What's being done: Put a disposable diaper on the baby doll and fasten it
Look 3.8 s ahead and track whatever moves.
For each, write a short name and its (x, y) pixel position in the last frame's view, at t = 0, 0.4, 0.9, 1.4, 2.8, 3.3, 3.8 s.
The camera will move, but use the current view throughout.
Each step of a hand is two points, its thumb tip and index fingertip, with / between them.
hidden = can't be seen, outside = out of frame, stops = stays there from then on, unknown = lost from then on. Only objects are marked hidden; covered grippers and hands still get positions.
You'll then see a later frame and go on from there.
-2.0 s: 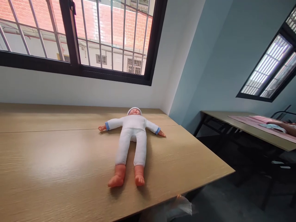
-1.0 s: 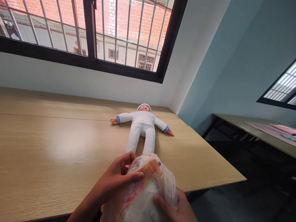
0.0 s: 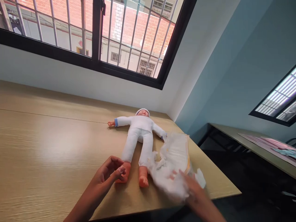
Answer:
baby doll in white outfit: (141, 131) (141, 131) (143, 132) (143, 131) (138, 122) (141, 127) (141, 129)
white disposable diaper: (175, 165) (178, 173) (178, 173) (177, 167) (137, 154) (131, 151) (125, 148)
left hand: (125, 166)/(123, 168) (120, 158)/(121, 153) (134, 165)/(142, 170) (135, 157)/(147, 161) (134, 97)/(148, 109) (145, 137)/(159, 151) (136, 153)/(149, 164)
right hand: (178, 190)/(173, 177) (165, 215)/(159, 187) (146, 192)/(145, 178) (162, 185)/(165, 172) (128, 170)/(138, 151) unknown

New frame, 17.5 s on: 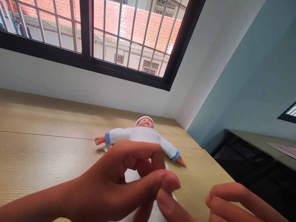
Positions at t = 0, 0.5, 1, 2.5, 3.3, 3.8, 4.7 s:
left hand: (180, 177)/(155, 198) (148, 157)/(135, 159) (140, 151)/(136, 148) (144, 133)/(147, 129) (150, 140)/(149, 131) (150, 144)/(149, 132) (145, 141)/(147, 133)

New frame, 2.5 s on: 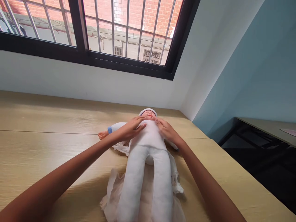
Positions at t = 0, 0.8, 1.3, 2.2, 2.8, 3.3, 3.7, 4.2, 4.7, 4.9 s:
left hand: (147, 126)/(150, 121) (154, 133)/(152, 123) (153, 136)/(153, 125) (148, 134)/(150, 126) (151, 127)/(156, 121) (151, 146)/(162, 143) (150, 190)/(164, 172) (149, 217)/(162, 195) (146, 214)/(154, 212) (144, 171)/(141, 178)
right hand: (155, 119)/(150, 118) (149, 126)/(149, 121) (150, 127)/(150, 122) (147, 135)/(147, 125) (144, 178)/(144, 146) (146, 172)/(145, 150) (158, 171)/(152, 169) (161, 172)/(153, 169) (164, 166)/(159, 166) (160, 158)/(166, 153)

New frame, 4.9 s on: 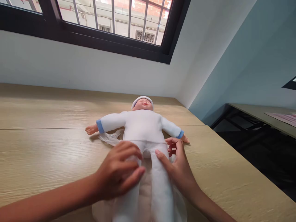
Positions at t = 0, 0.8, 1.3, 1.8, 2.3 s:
baby doll in white outfit: (145, 139) (145, 138) (151, 135) (146, 138) (146, 137)
left hand: (142, 168)/(139, 174) (142, 152)/(132, 128) (143, 154)/(136, 121) (141, 154)/(135, 130) (140, 152)/(136, 124)
right hand: (158, 150)/(165, 144) (156, 148)/(155, 142) (165, 147)/(168, 134) (156, 147)/(160, 140) (155, 148)/(157, 137)

